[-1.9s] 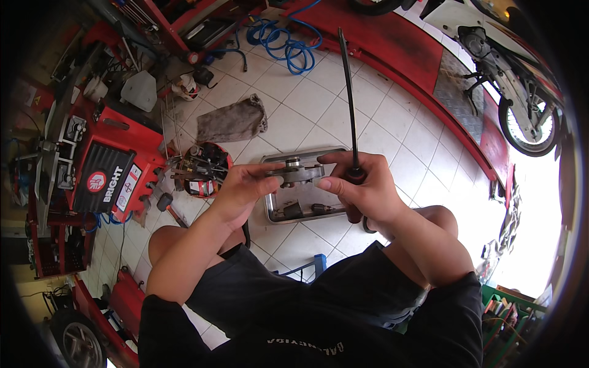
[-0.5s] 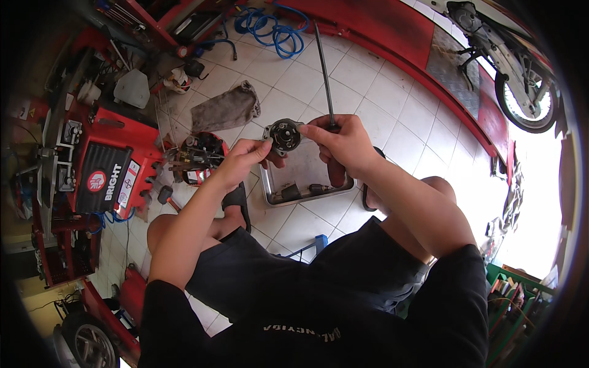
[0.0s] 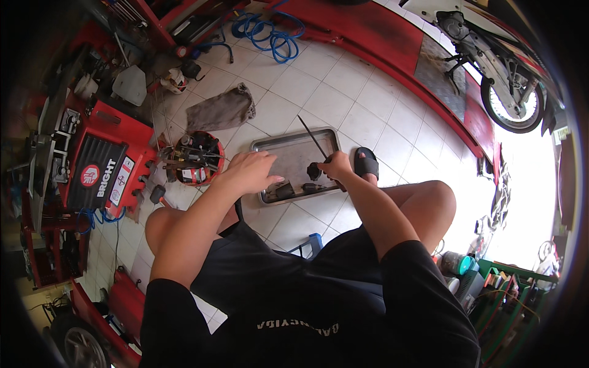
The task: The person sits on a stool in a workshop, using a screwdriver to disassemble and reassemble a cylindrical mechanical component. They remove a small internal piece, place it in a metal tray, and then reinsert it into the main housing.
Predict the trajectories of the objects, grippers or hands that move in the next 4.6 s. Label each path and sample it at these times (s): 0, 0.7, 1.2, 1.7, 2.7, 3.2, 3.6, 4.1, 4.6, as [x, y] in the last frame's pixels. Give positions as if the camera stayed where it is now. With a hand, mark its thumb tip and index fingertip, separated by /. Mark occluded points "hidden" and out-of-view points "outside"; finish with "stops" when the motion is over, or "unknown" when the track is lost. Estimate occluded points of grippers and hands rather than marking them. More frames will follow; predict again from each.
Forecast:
motor armature with shaft: [313, 188] [313, 188] [313, 188] [309, 189] [347, 109] [346, 121] [336, 142] [294, 176] [257, 149]
dark cylindrical motor housing: [283, 191] [283, 191] [283, 191] [283, 191] [288, 192] [307, 179] [299, 168] [291, 177] [262, 158]
left hand: [281, 181]/[273, 159] [264, 182]/[257, 159] [264, 180]/[259, 158] [268, 181]/[261, 164] [296, 203]/[283, 183] [312, 192]/[306, 181] [305, 191]/[299, 157] [299, 197]/[289, 161] [285, 180]/[282, 149]
right hand: [318, 166]/[326, 170] [312, 173]/[316, 176] [321, 177]/[327, 176] [314, 192]/[312, 188] [352, 105]/[343, 111] [340, 115]/[335, 126] [328, 157]/[327, 139] [329, 128]/[331, 119] [314, 152]/[320, 152]

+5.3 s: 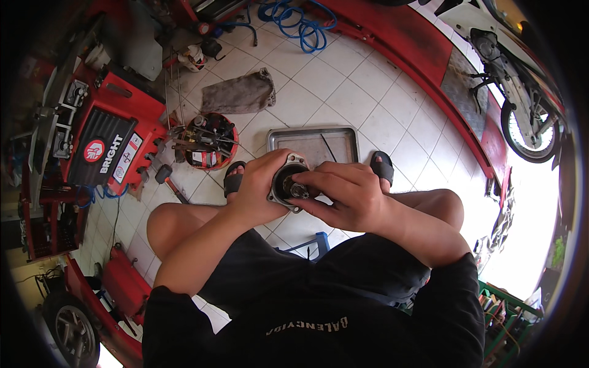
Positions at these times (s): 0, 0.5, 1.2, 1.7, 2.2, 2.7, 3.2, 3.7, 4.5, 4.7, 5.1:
motor armature with shaft: [295, 188] [302, 189] [292, 156] [290, 154] [296, 155] [287, 149] [294, 158] [289, 153] [295, 157] [296, 159] [287, 156]
dark cylindrical motor housing: [291, 184] [297, 185] [290, 163] [288, 161] [293, 163] [287, 158] [291, 164] [287, 160] [291, 165] [292, 166] [286, 163]
left hand: [297, 197]/[302, 165] [303, 204]/[313, 172] [312, 179]/[307, 157] [314, 177]/[306, 157] [317, 178]/[310, 159] [311, 173]/[304, 156] [310, 180]/[305, 161] [312, 174]/[302, 158] [313, 181]/[305, 158] [314, 182]/[306, 160] [311, 176]/[300, 159]
right hand: [300, 204]/[299, 180] [313, 210]/[311, 186] [332, 175]/[334, 182] [335, 161]/[306, 148] [336, 160]/[307, 145] [366, 165]/[381, 194] [330, 186]/[309, 149] [344, 194]/[372, 198] [335, 186]/[310, 148] [332, 185]/[309, 155] [363, 147]/[348, 191]

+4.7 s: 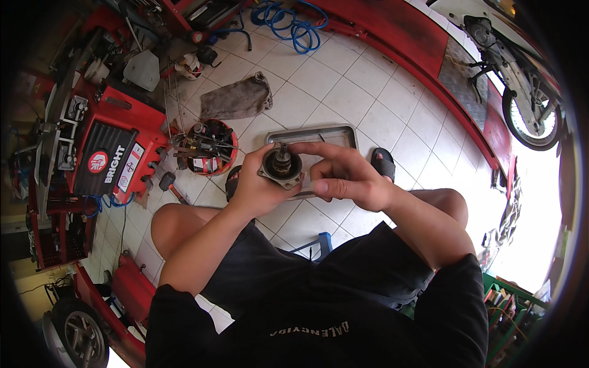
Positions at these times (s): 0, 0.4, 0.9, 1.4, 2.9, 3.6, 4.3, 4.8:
motor armature with shaft: [283, 160] [277, 157] [281, 160] [274, 155] [291, 168] [279, 155] [249, 144] [257, 144]
dark cylindrical motor housing: [282, 167] [276, 165] [280, 167] [274, 161] [288, 174] [279, 162] [255, 158] [265, 158]
left hand: [304, 182]/[295, 161] [301, 177]/[289, 160] [303, 183]/[295, 161] [296, 175]/[290, 155] [311, 193]/[298, 167] [300, 175]/[294, 157] [281, 163]/[272, 149] [283, 157]/[275, 150]
right hand: [315, 184]/[295, 156] [345, 144]/[334, 190] [329, 157]/[294, 151] [344, 164]/[323, 174] [315, 194]/[297, 153] [344, 173]/[335, 181] [350, 192]/[346, 191] [326, 173]/[323, 168]

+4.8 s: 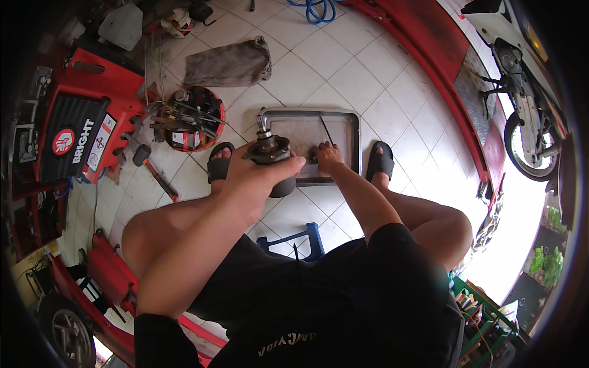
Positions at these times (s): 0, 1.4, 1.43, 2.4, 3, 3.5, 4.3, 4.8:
round metal motor end cap: [314, 156] [451, 170] [446, 168] [404, 114] [373, 117] [243, 152] [213, 144] [275, 126]
motor armature with shaft: [266, 141] [309, 148] [309, 148] [279, 143] hidden hidden [293, 139] [293, 139]
dark cylindrical motor housing: [274, 161] [325, 174] [325, 175] [278, 146] [287, 133] [285, 138] [282, 145] [282, 145]
left hand: [299, 163]/[288, 152] [340, 193]/[336, 167] [340, 194]/[336, 167] [285, 153]/[271, 142] [283, 140]/[282, 122] [224, 128]/[246, 130] [192, 120]/[222, 120] [238, 94]/[292, 95]
right hand: [321, 161]/[319, 155] [471, 175]/[406, 152] [468, 175]/[402, 150] [418, 110]/[386, 114] [380, 127]/[359, 122] [251, 183]/[255, 130] [273, 174]/[269, 171] [291, 152]/[293, 153]

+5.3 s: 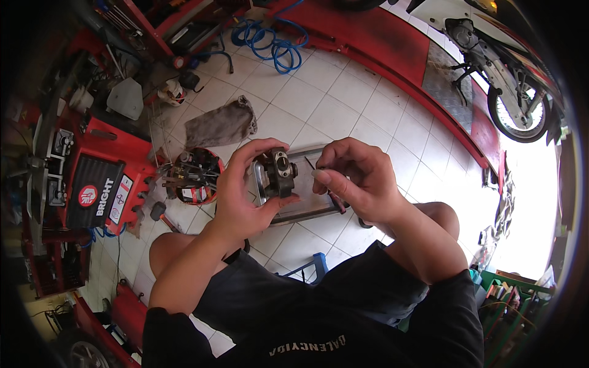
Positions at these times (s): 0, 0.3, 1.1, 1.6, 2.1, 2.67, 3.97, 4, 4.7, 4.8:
round metal motor end cap: [277, 173] [285, 179] [268, 208] [271, 225] [285, 230] [290, 231] [284, 243] stops
small screw: [318, 172] [321, 180] [319, 197] [300, 225] [297, 229] hidden [297, 246] [297, 246] [298, 251] [298, 252]
left hand: [297, 196]/[274, 141] [285, 192]/[284, 154] [294, 223]/[283, 171] [286, 232]/[289, 194] [294, 239]/[310, 207] [295, 239]/[317, 188] [296, 254]/[319, 193] [295, 253]/[319, 193] [292, 256]/[323, 198] [293, 256]/[325, 199]
right hand: [322, 177]/[322, 165] [323, 190]/[328, 174] [318, 208]/[326, 188] [305, 234]/[307, 213] [305, 232]/[308, 218] [318, 232]/[311, 219] [306, 244]/[307, 236] stops

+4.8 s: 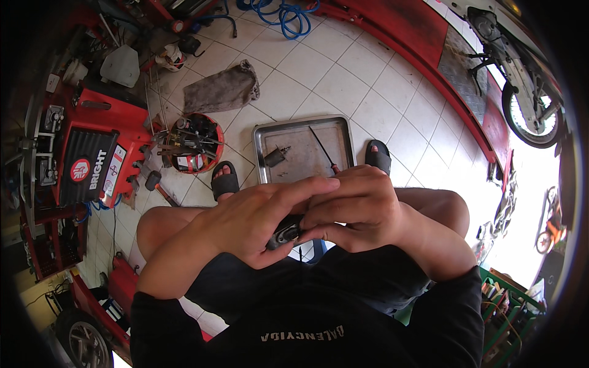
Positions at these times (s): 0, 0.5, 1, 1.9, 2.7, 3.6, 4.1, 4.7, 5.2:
round metal motor end cap: [285, 232] [285, 235] [285, 236] [283, 236] [282, 236] [280, 239] [280, 240] [259, 213] [242, 156]
left hand: [291, 241]/[333, 179] [290, 247]/[333, 183] [291, 248]/[331, 181] [290, 248]/[333, 180] [290, 242]/[328, 176] [291, 245]/[328, 176] [289, 245]/[325, 177] [273, 213]/[284, 143] [271, 165]/[255, 141]
right hand: [306, 235]/[310, 223] [306, 243]/[307, 225] [308, 244]/[307, 226] [306, 249]/[307, 232] [307, 240]/[309, 228] [305, 245]/[303, 231] [303, 248]/[303, 231] [324, 123]/[323, 129] [325, 167]/[327, 156]

